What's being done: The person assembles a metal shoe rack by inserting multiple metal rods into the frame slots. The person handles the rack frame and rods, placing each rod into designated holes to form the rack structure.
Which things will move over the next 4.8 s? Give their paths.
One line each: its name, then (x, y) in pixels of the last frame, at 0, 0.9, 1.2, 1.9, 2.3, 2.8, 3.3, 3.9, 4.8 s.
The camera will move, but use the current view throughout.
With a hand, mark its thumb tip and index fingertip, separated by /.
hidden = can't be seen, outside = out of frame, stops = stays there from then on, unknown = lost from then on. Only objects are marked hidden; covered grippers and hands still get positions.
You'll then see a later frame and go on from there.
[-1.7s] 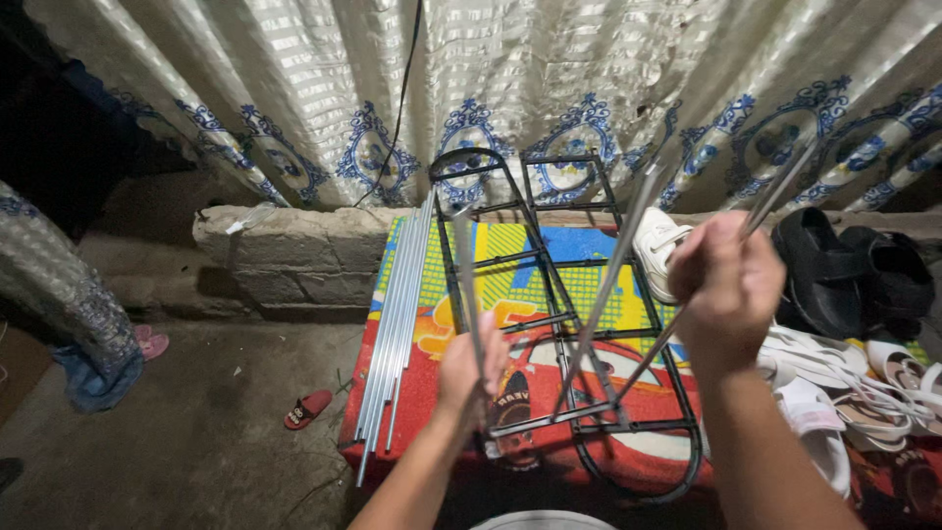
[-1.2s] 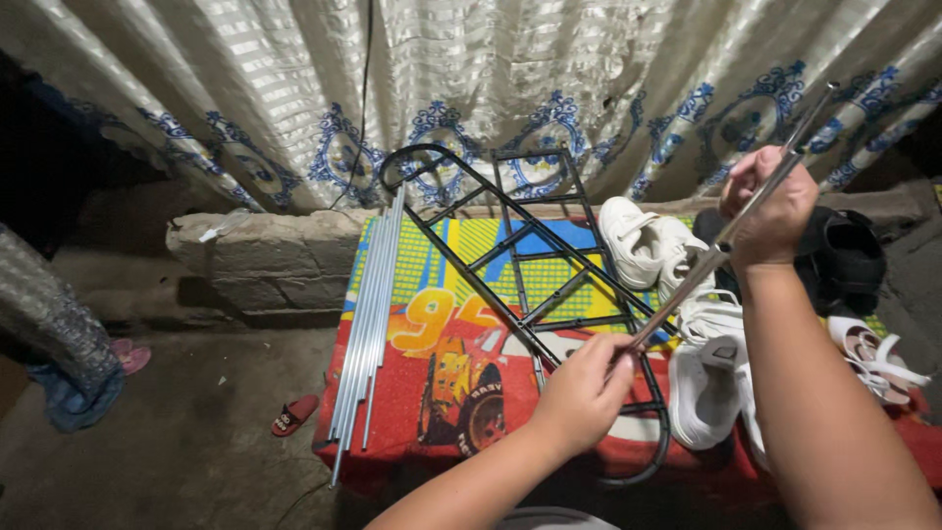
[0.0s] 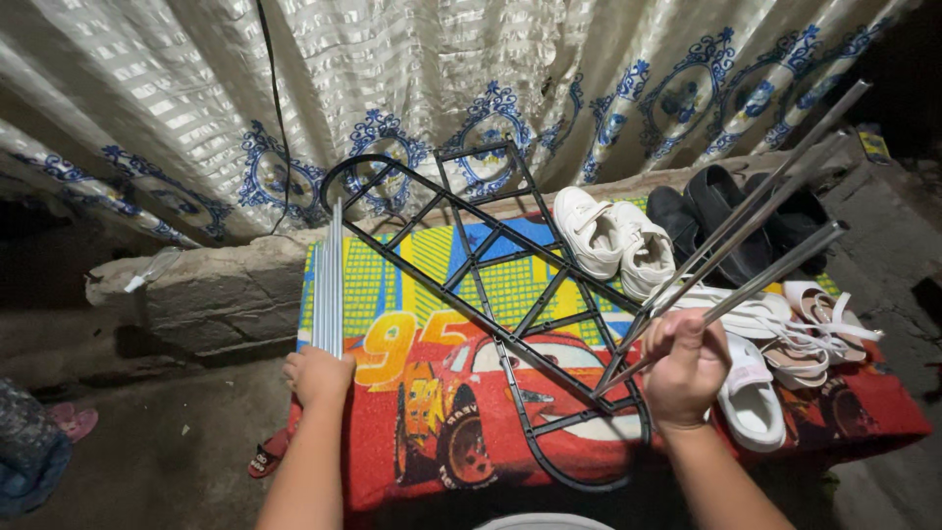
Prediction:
black rack side frame with rods attached: (478, 269) (460, 272) (460, 272) (426, 303) (389, 355) (413, 371) (411, 366) (412, 374) (412, 374)
bundle of silver metal rods: (328, 309) (317, 329) (315, 314) (292, 299) (319, 299) (348, 273) (402, 260) (412, 268) (395, 273)
left hand: (344, 357)/(303, 354) (330, 352)/(316, 354) (326, 338)/(317, 337) (314, 330)/(304, 333) (338, 333)/(323, 329) (371, 261)/(374, 258) (400, 280)/(398, 254) (396, 287)/(392, 281) (472, 258)/(467, 233)
right hand: (698, 321)/(672, 332) (656, 364)/(746, 380) (454, 353)/(455, 320) (450, 358)/(438, 346) (440, 400)/(424, 390) (465, 419)/(451, 408) (461, 424)/(452, 407) (462, 379)/(463, 360) (517, 192)/(499, 207)

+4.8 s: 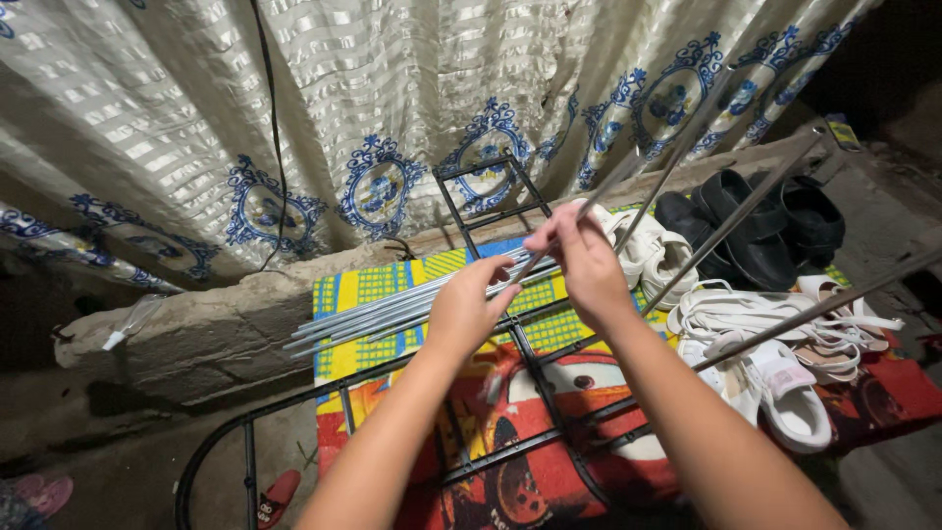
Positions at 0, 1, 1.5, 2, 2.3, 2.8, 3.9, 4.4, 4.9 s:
silver metal rod: (571, 219) (575, 200) (547, 209) (552, 215) (550, 209) (540, 223) stops
silver metal rod: hidden hidden hidden hidden hidden (443, 318) (449, 381) (563, 267) (574, 266)
left hand: (518, 288)/(510, 262) (530, 299)/(528, 286) (522, 304)/(522, 290) (506, 323)/(507, 303) (450, 312)/(445, 301) (436, 315)/(436, 315) (513, 417)/(513, 405) (550, 342)/(549, 329) (555, 346)/(551, 332)
right hand: (569, 218)/(549, 234) (577, 171)/(564, 204) (535, 181)/(538, 217) (540, 182)/(546, 224) (538, 191)/(533, 217) (546, 248)/(568, 220) (506, 333)/(469, 333) (554, 279)/(565, 239) (572, 251)/(561, 271)

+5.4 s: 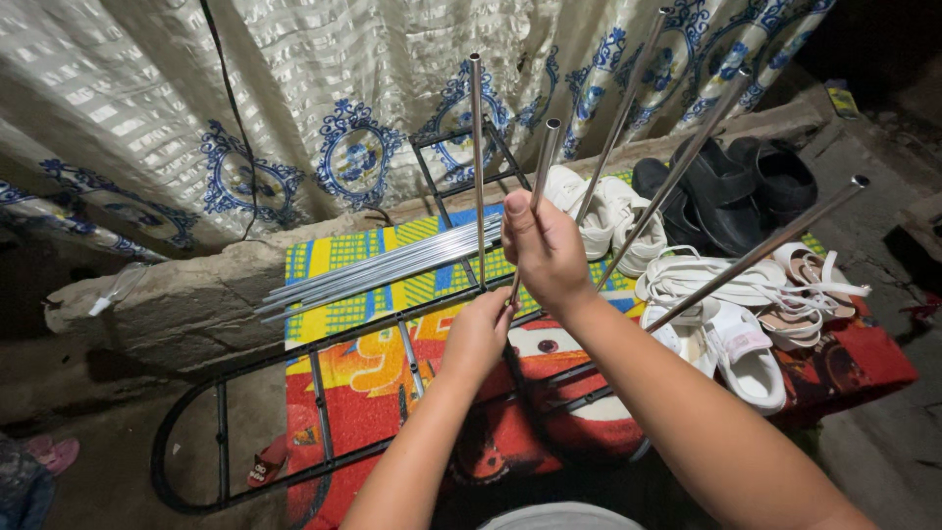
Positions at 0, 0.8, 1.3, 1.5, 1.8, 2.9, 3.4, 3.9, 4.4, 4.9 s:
silver metal rod: (530, 221) (535, 262) (535, 223) (545, 230) (554, 228) (533, 244) (520, 250) (525, 226) (524, 243) (524, 243)
left hand: (513, 307)/(515, 294) (513, 321)/(515, 311) (513, 316)/(511, 306) (511, 347)/(495, 323) (512, 361)/(498, 341) (501, 343)/(499, 335) (499, 346)/(497, 335) (463, 316)/(460, 308) (384, 279)/(385, 272) (358, 274)/(356, 264)
right hand: (516, 203)/(511, 236) (512, 254)/(513, 284) (521, 206)/(515, 244) (535, 205)/(525, 242) (547, 196)/(536, 234) (513, 221)/(531, 262) (490, 232)/(517, 266) (521, 217)/(529, 252) (534, 299)/(579, 265) (515, 318)/(532, 305)

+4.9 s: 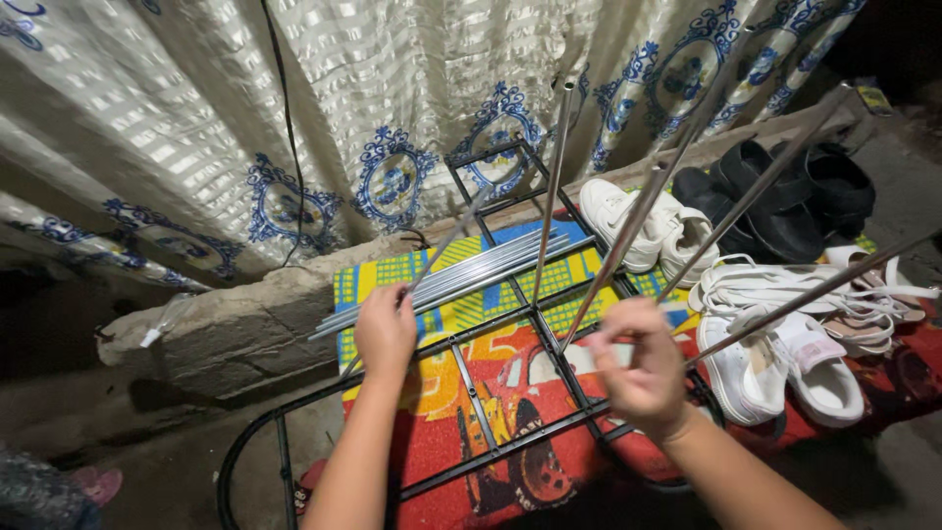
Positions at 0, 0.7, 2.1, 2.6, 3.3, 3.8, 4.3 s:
silver metal rod: (415, 283) (682, 335) (700, 314) (659, 318) (654, 313) (673, 346) (673, 346)
left hand: (409, 297)/(406, 288) (616, 407)/(615, 381) (646, 389)/(640, 372) (634, 387)/(626, 375) (638, 387)/(624, 366) (511, 311)/(498, 308) (435, 297)/(436, 297)
right hand: (589, 338)/(609, 324) (732, 326)/(679, 351) (807, 288)/(724, 342) (736, 277)/(682, 330) (716, 281)/(674, 333) (735, 380)/(760, 294) (632, 514)/(651, 490)

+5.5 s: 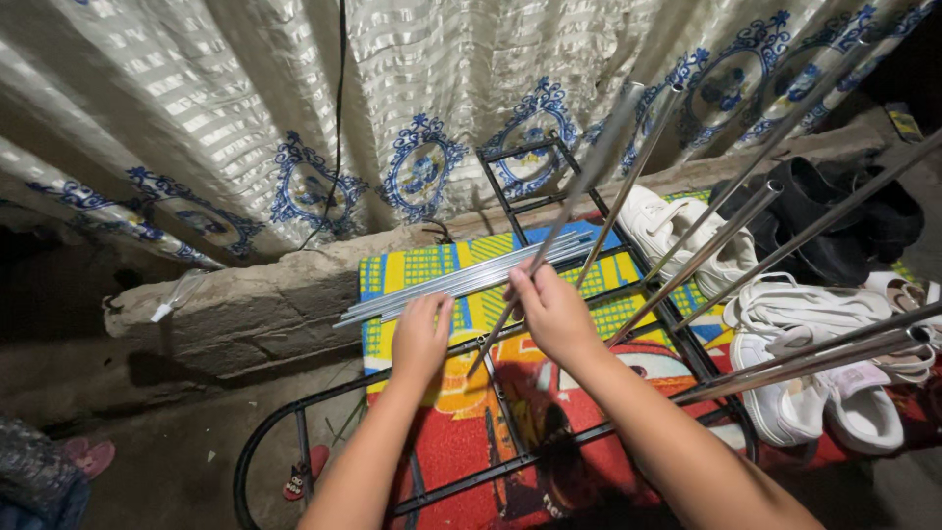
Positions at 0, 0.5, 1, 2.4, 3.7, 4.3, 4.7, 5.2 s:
silver metal rod: (552, 236) (555, 232) (517, 270) (466, 240) (463, 238) (473, 248) stops
left hand: (449, 305)/(446, 301) (485, 310)/(491, 299) (480, 325)/(485, 308) (480, 314)/(469, 315) (483, 318)/(464, 319) (429, 310)/(428, 306) (432, 320)/(431, 313) (340, 382)/(342, 376)
right hand: (515, 276)/(515, 289) (506, 277)/(510, 274) (484, 303)/(494, 294) (465, 148)/(470, 202) (462, 116)/(470, 180) (517, 170)/(503, 144) (527, 202)/(527, 167) (411, 350)/(421, 333)

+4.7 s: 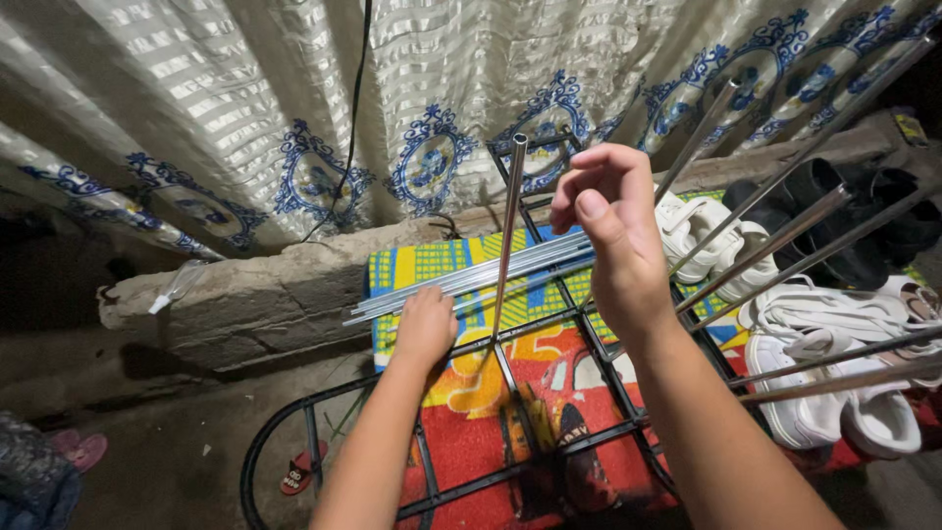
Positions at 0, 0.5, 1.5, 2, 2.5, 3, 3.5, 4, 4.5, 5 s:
black rack side frame with rods attached: (515, 397) (515, 397) (515, 397) (515, 397) (515, 399) (520, 415) stops
silver metal rod: hidden (341, 304) (567, 307) (568, 320) (527, 304) (535, 337) (532, 325) (583, 346) (598, 393) (598, 393)
left hand: (447, 317)/(447, 309) (359, 380)/(361, 373) (510, 394)/(514, 379) (510, 392)/(514, 379) (509, 392)/(510, 381) (513, 399)/(515, 402) (511, 399)/(512, 395) (438, 317)/(436, 301) (445, 299)/(444, 298) (379, 317)/(379, 313)
right hand: (584, 200)/(579, 162) (445, 350)/(452, 332) (538, 304)/(543, 356) (537, 318)/(543, 366) (501, 316)/(531, 345) (548, 317)/(529, 332) (570, 262)/(547, 316) (549, 320)/(569, 283) (613, 370)/(688, 298) (542, 427)/(550, 405)

